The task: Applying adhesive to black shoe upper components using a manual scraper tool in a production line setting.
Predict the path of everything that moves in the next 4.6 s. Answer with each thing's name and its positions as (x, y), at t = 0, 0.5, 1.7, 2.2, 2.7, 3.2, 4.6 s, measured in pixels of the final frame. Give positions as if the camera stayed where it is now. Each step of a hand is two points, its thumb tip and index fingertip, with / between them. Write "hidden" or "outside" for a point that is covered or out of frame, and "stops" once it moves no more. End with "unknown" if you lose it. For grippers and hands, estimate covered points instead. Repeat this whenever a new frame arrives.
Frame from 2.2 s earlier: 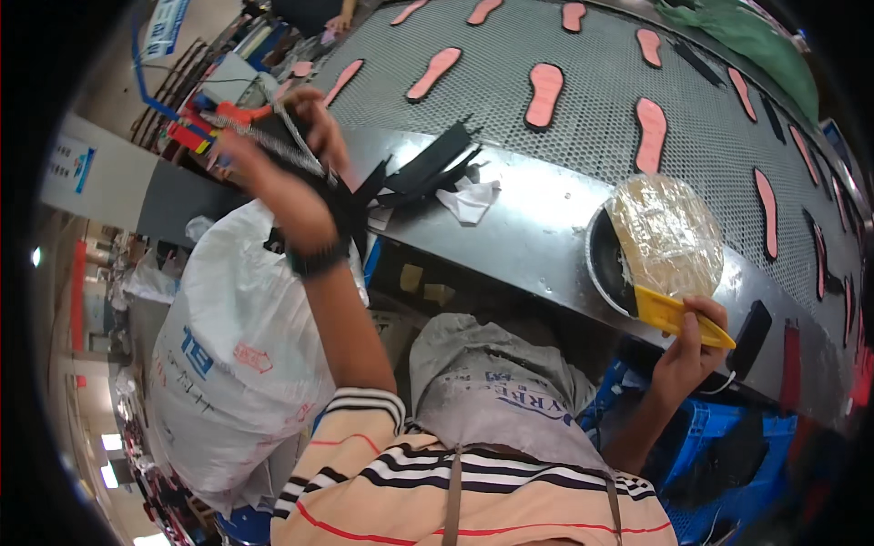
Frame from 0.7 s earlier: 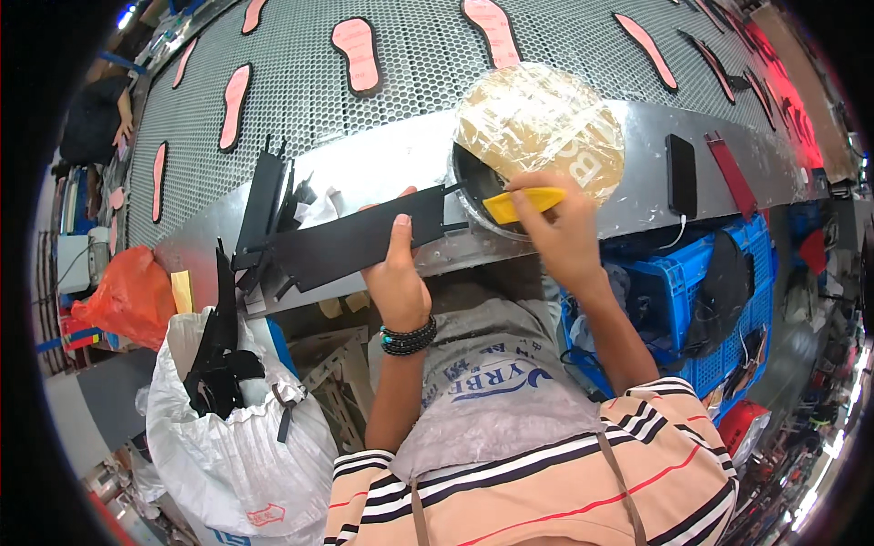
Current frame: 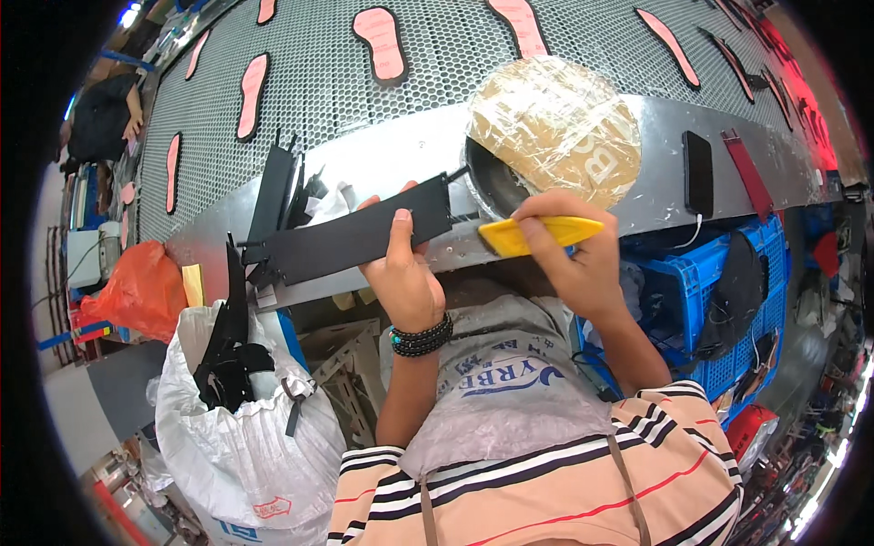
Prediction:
yellow glue scraper brush: (538, 233) (517, 222) (548, 209) (530, 199) (526, 221) (556, 186) (543, 220)
black shoe upper strip: (358, 233) (385, 232) (325, 250) (424, 295) (447, 231) (396, 198) (397, 86)
left hand: (402, 212)/(378, 197) (423, 207)/(400, 191) (356, 262)/(362, 226) (435, 263)/(446, 268) (435, 245)/(431, 224) (458, 212)/(458, 178) (430, 89)/(446, 90)
right hand: (529, 224)/(525, 215) (510, 209)/(507, 206) (536, 208)/(534, 190) (521, 200)/(522, 190) (500, 224)/(497, 206) (510, 184)/(513, 181) (539, 224)/(530, 209)

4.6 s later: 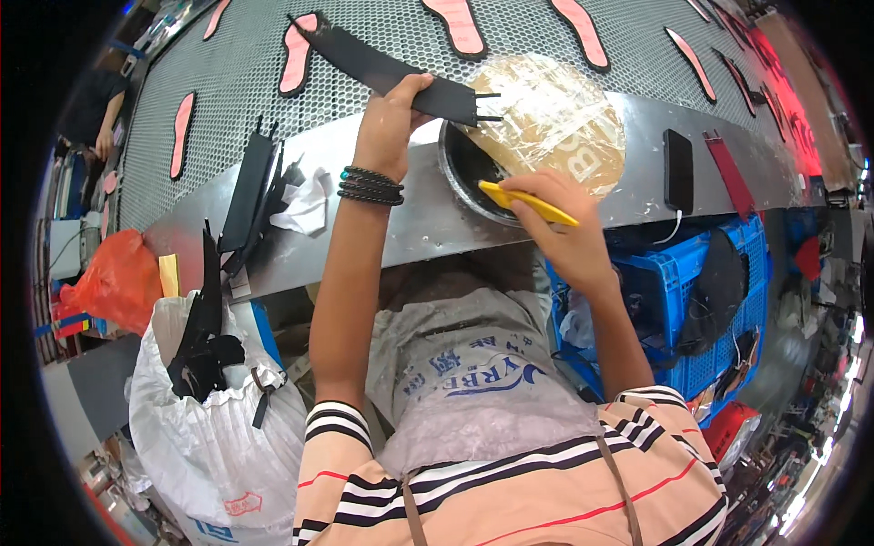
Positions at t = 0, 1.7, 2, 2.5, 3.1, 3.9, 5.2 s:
yellow glue scraper brush: (527, 203) (527, 189) (562, 162) (696, 193) (697, 200) (525, 196) (490, 258)
black shoe upper strip: (386, 74) (363, 178) (378, 181) (593, 16) (693, 57) stops
black shoe upper strip: (247, 188) (247, 188) (247, 188) (247, 188) (252, 240) (283, 369) (329, 208)
left hand: (420, 75)/(435, 78) (403, 162)/(420, 168) (418, 163)/(428, 163) (557, 70)/(589, 40) (303, 84)/(290, 73) (308, 315)/(338, 330) (388, 181)/(384, 206)
right hand: (523, 208)/(514, 193) (519, 193)/(520, 173) (538, 157)/(544, 142) (691, 183)/(697, 179) (702, 195)/(702, 193) (521, 197)/(513, 181) (474, 265)/(467, 243)

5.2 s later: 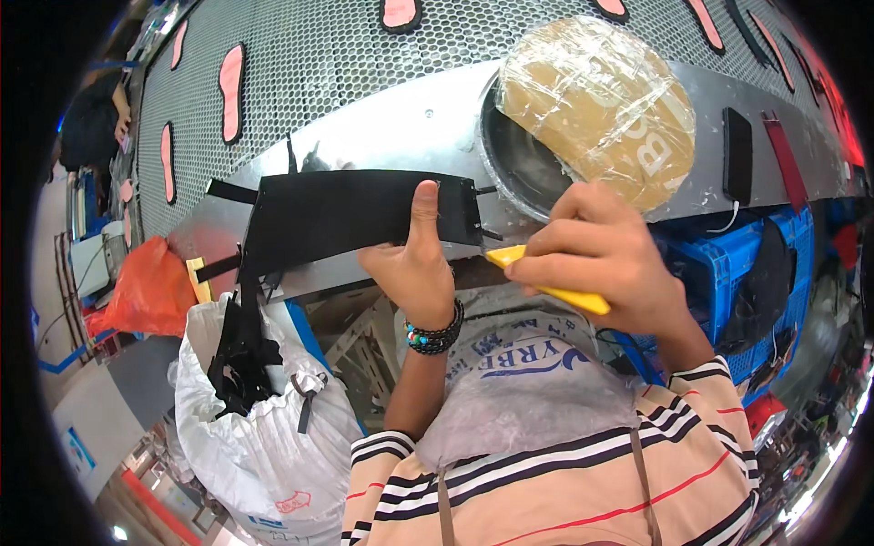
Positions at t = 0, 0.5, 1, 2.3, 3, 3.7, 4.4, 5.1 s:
yellow glue scraper brush: (546, 278) (569, 214) (589, 190) (595, 169) (550, 259) (639, 203) (682, 157) (745, 213)
black shoe upper strip: (362, 214) (350, 224) (348, 192) (359, 228) (372, 241) (394, 213) (391, 201) outside
left hand: (427, 180)/(424, 206) (404, 171)/(405, 181) (440, 216)/(426, 204) (379, 221)/(400, 202) (404, 227)/(432, 203) (426, 195)/(422, 164) (439, 175)/(445, 153) (285, 101)/(266, 83)
right hand: (529, 283)/(522, 263) (553, 204)/(551, 188) (583, 161)/(576, 149) (565, 173)/(560, 164) (530, 251)/(521, 233) (600, 182)/(614, 175) (664, 144)/(674, 141) (738, 195)/(744, 193)

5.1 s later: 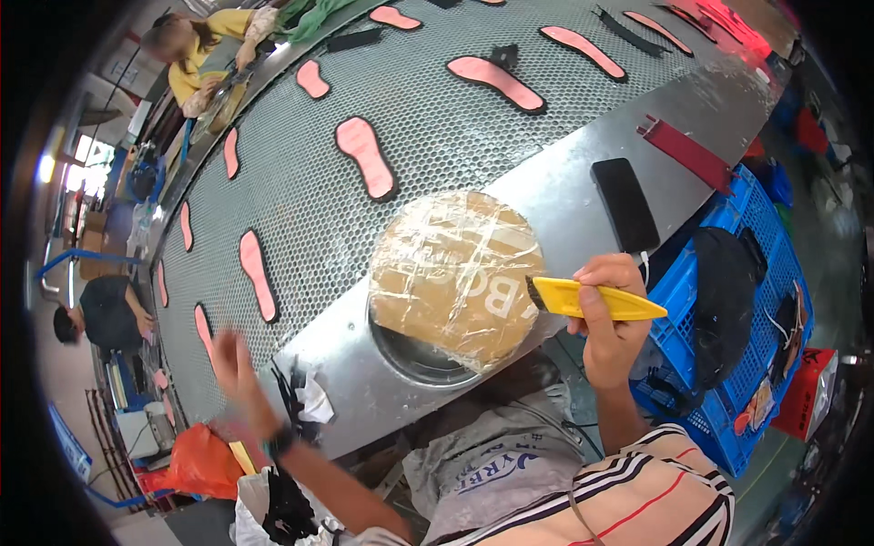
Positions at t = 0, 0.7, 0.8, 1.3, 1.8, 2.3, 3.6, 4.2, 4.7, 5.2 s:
yellow glue scraper brush: (595, 300) (588, 214) (572, 98) (556, 119) (536, 146) (425, 366) (419, 384) (414, 368) (425, 328) (409, 345)
black shoe upper strip: (503, 57) (503, 57) (503, 57) (540, 37) (540, 81) stops
black shoe upper strip: (288, 396) (288, 378) (268, 386) (255, 470) (291, 442) (333, 441) (326, 411) (328, 424) (357, 382) (315, 392)
left hand: (257, 344)/(242, 329) (302, 412)/(286, 409) (287, 415)/(276, 410) (229, 483)/(230, 466) (309, 440)/(307, 420) (345, 422)/(351, 409) (357, 383)/(357, 371) (357, 397)/(357, 383) (385, 414)/(387, 402) (313, 411)/(330, 371)
right hand: (582, 288)/(585, 283) (566, 190)/(558, 188) (553, 88)/(548, 99) (557, 56)/(561, 54) (543, 164)/(521, 155) (420, 373)/(416, 365) (403, 379)/(392, 373) (406, 360)/(399, 352) (384, 352)/(381, 315) (365, 359)/(374, 351)

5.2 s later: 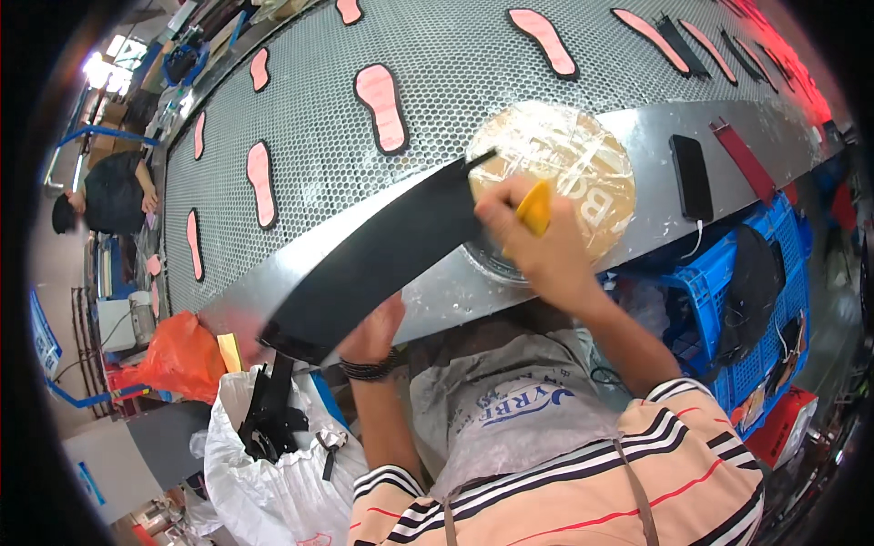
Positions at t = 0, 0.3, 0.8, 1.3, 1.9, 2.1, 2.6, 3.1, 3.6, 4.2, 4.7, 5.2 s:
yellow glue scraper brush: (530, 216) (516, 251) (525, 247) (513, 251) (493, 284) (505, 245) (509, 271) (540, 235) (700, 231) (637, 203) (554, 248) (523, 248)
black shoe upper strip: (376, 257) (357, 290) (368, 300) (381, 307) (382, 314) (387, 315) (376, 309) (390, 286) (594, 19) hidden hidden hidden
black shoe upper strip: hidden hidden (277, 383) (277, 383) (277, 383) (277, 383) (277, 383) (277, 383) (277, 383) (283, 360) (294, 359) (445, 389)
left hand: (364, 282)/(392, 242) (430, 296)/(389, 225) (393, 288)/(401, 275) (411, 292)/(429, 281) (415, 292)/(409, 268) (422, 291)/(415, 274) (403, 282)/(403, 265) (423, 263)/(427, 244) (601, 26)/(604, 38) (301, 368)/(270, 365) (274, 391)/(292, 317) (473, 421)/(482, 385)
right hand: (476, 217)/(479, 216) (475, 248)/(480, 253) (508, 247)/(507, 234) (504, 251)/(502, 243) (471, 286)/(470, 274) (478, 264)/(478, 250) (493, 266)/(491, 258) (527, 228)/(529, 217) (684, 215)/(691, 214) (642, 195)/(634, 178) (543, 246)/(529, 236) (515, 252)/(510, 241)

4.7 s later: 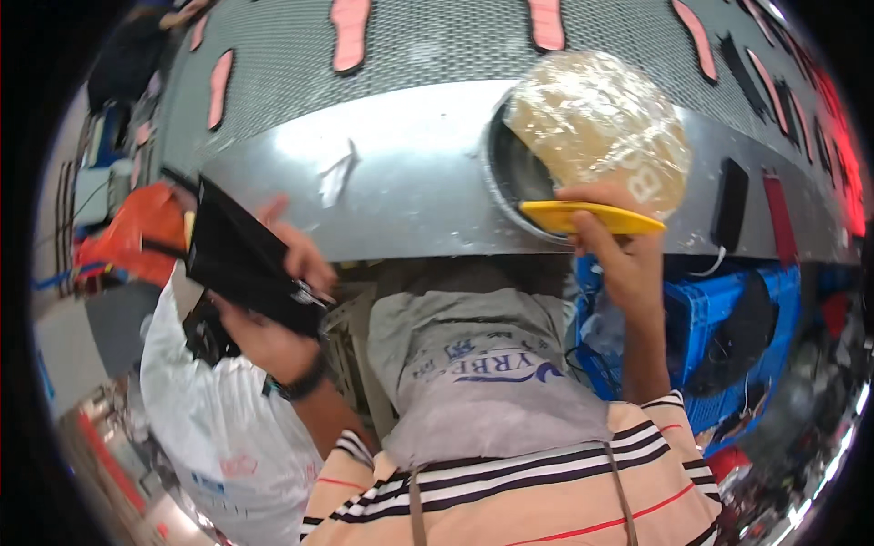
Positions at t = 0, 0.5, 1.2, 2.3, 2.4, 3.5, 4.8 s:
yellow glue scraper brush: (590, 217) (554, 204) (508, 229) (562, 171) (573, 161) (576, 221) (520, 254)
black shoe upper strip: (253, 259) (416, 333) (347, 219) (340, 206) (340, 210) (382, 171) (363, 236)
left hand: (220, 296)/(263, 209) (440, 379)/(459, 340) (396, 213)/(395, 210) (407, 176)/(407, 167) (405, 177)/(402, 167) (415, 168)/(410, 109) (412, 214)/(413, 193)
right hand: (578, 211)/(567, 194) (543, 205)/(542, 192) (491, 236)/(491, 214) (545, 175)/(556, 164) (546, 170)/(559, 158) (534, 179)/(522, 206) (497, 249)/(502, 237)

